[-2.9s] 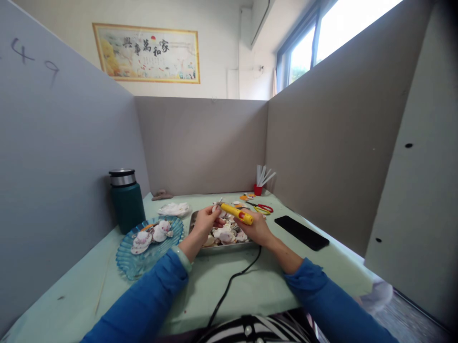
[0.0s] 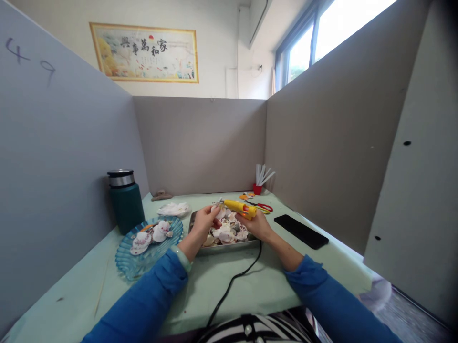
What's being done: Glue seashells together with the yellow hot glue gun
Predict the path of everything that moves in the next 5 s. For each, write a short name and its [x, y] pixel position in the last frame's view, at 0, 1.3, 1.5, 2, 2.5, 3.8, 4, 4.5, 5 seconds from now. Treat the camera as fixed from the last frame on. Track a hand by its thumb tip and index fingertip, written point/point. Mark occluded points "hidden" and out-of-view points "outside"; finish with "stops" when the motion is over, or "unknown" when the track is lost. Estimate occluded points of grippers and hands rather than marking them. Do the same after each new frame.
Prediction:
left hand: [224, 206]/[218, 213] [220, 204]/[217, 210] [219, 204]/[217, 210] [218, 203]/[216, 208] [215, 202]/[214, 207] [218, 203]/[216, 208] [219, 203]/[217, 208] [221, 204]/[219, 210] [222, 204]/[221, 210]

